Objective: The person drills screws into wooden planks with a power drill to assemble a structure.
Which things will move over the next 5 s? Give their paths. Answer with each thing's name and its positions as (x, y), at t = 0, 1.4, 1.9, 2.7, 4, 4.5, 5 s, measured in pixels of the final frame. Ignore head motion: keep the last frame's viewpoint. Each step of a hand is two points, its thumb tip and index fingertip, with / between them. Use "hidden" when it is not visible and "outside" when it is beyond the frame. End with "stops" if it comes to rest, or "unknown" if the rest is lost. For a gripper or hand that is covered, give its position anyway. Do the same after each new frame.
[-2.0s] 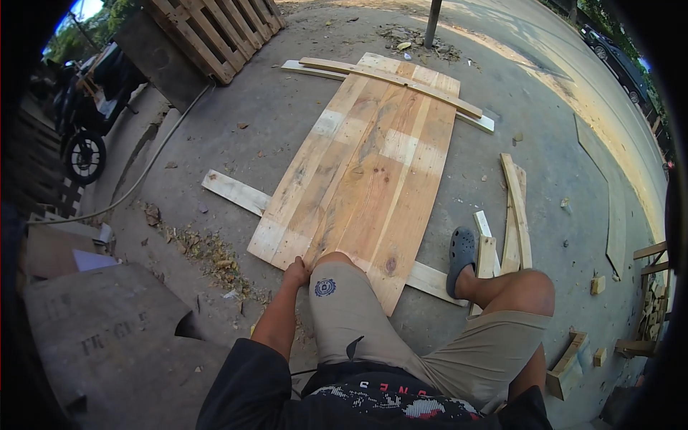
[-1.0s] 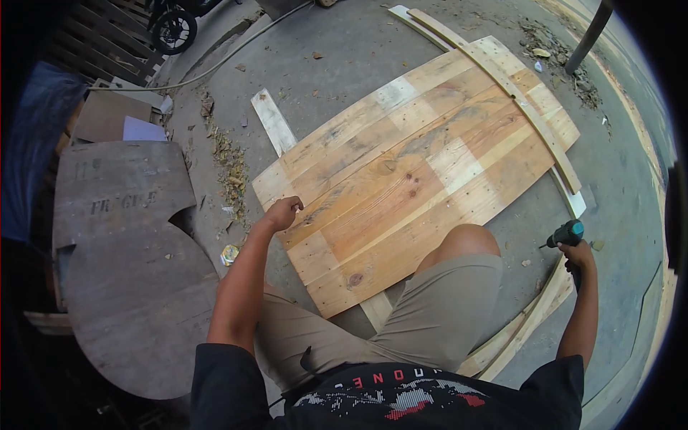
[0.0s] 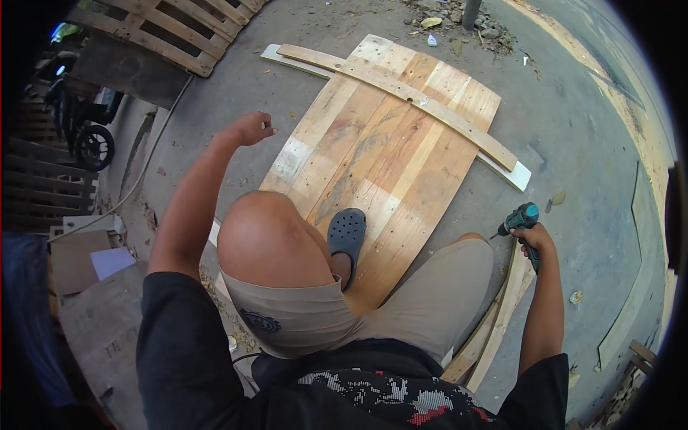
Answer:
teal and black cordless drill: (521, 219) (502, 126) (498, 110) (503, 114) (507, 96) stops
left hand: (275, 130)/(265, 129) (365, 112)/(352, 96) (364, 112)/(353, 96) (362, 115)/(352, 99) (294, 145)/(289, 143) unknown
right hand: (513, 233)/(521, 238) (485, 122)/(489, 135) (482, 111)/(489, 124) (490, 120)/(497, 128) (494, 113)/(496, 121) unknown

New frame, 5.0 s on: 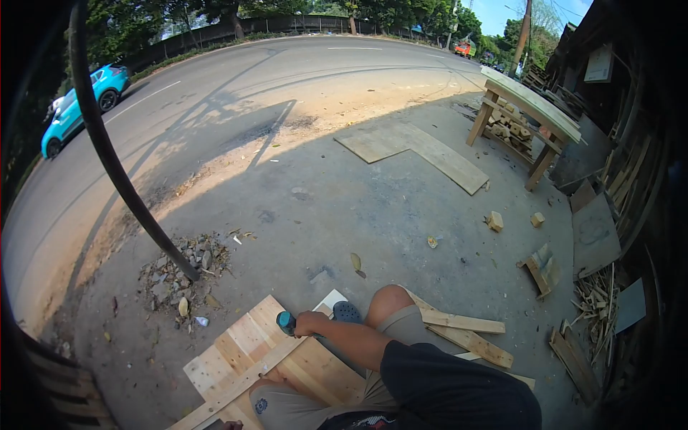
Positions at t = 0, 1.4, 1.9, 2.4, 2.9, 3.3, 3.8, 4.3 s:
teal and black cordless drill: (287, 322) (295, 320) (294, 322) (284, 327) (269, 337) (268, 349) (261, 351) (259, 353)
left hand: (241, 421)/(241, 424) (296, 340)/(295, 335) (297, 339)/(296, 337) (291, 336)/(289, 337) (231, 350)/(237, 350) (230, 369)/(232, 365) (250, 364)/(249, 366) (259, 367)/(250, 368)
right hand: (300, 337)/(305, 334) (301, 334)/(314, 333) (300, 335)/(313, 334) (287, 341)/(301, 333) (271, 350)/(285, 344) (269, 362)/(280, 354) (261, 364)/(275, 356) (261, 366)/(274, 360)

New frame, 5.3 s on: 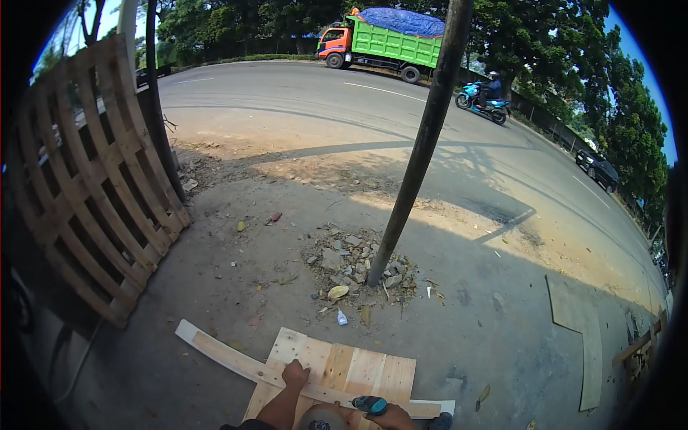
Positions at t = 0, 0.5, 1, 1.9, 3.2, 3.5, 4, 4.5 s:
teal and black cordless drill: (371, 405) (371, 404) (375, 405) (372, 406) (357, 399) (356, 399) (337, 394) (350, 395)
left hand: (310, 370)/(299, 368) (298, 383)/(275, 370) stops
right hand: (368, 417)/(374, 411) (367, 417)/(372, 411) (370, 418)/(376, 411) (365, 417)/(375, 417) (344, 406)/(351, 411) (342, 406)/(349, 412) (339, 405)/(349, 400) (339, 405)/(349, 403)

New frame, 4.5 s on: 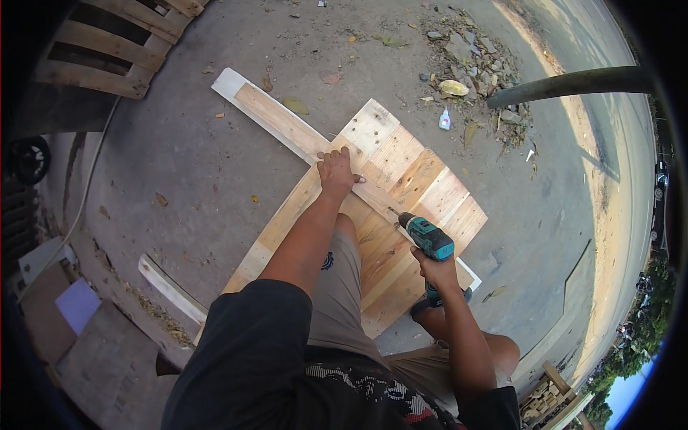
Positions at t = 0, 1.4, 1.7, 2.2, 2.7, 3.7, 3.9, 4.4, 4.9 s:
teal and black cordless drill: (429, 239) (426, 236) (425, 235) (424, 234) (424, 237) (413, 204) (375, 186) stops
left hand: (362, 180)/(345, 157) (361, 181)/(345, 157) (368, 194)/(366, 176) (392, 214)/(395, 203) (390, 213)/(389, 207) (407, 220)/(402, 216) (406, 217)/(405, 209) unknown
right hand: (413, 248)/(421, 245) (424, 256)/(430, 255) (427, 261)/(429, 256) (420, 261)/(426, 255) (417, 265)/(424, 260) (389, 221)/(401, 226) (357, 201)/(370, 207) (353, 202)/(365, 204) (353, 201)/(363, 205)

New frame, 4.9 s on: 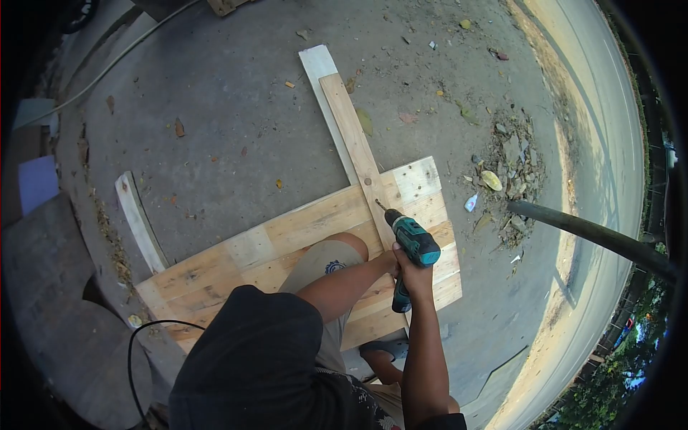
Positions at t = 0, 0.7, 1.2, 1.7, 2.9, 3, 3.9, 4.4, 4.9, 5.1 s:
teal and black cordless drill: (415, 241) (408, 233) (412, 231) (418, 230) (418, 236) (420, 236) (433, 288) (444, 356) (455, 358) (462, 365)
right hand: (394, 246)/(398, 251) (391, 242)/(400, 247) (395, 245)/(402, 245) (401, 245)/(407, 252) (402, 251)/(411, 255) (403, 250)/(410, 255) (409, 294)/(415, 292) (422, 361)/(426, 357) (437, 359)/(440, 356) (447, 363)/(448, 360)

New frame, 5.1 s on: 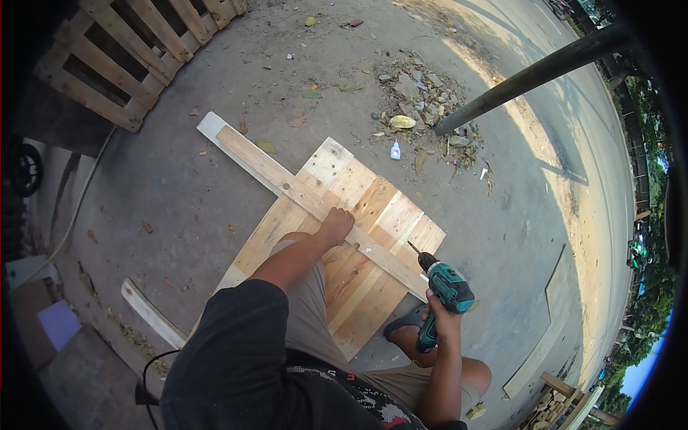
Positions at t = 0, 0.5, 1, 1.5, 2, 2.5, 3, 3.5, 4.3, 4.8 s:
teal and black cordless drill: (448, 287) (455, 296) (450, 294) (452, 292) (460, 295) (486, 303) (553, 417) outside outside outside
long narrow wooden batten: (318, 209) (318, 209) (322, 218) (326, 224) (317, 244) (334, 220) (379, 255) (494, 356) outside outside
left hand: (344, 239)/(349, 221) (343, 228)/(345, 224) (277, 187)/(285, 164) (272, 188)/(279, 171) (254, 209)/(258, 196) (293, 194)/(286, 170) (247, 247)/(234, 233) (462, 326)/(458, 312) (443, 411)/(443, 405) (381, 385)/(378, 382)
right hand: (428, 291)/(432, 290) (437, 300)/(440, 301) (431, 298)/(435, 296) (433, 295)/(436, 295) (444, 295)/(445, 295) (470, 301)/(470, 300) (549, 409)/(546, 406) outside outside outside

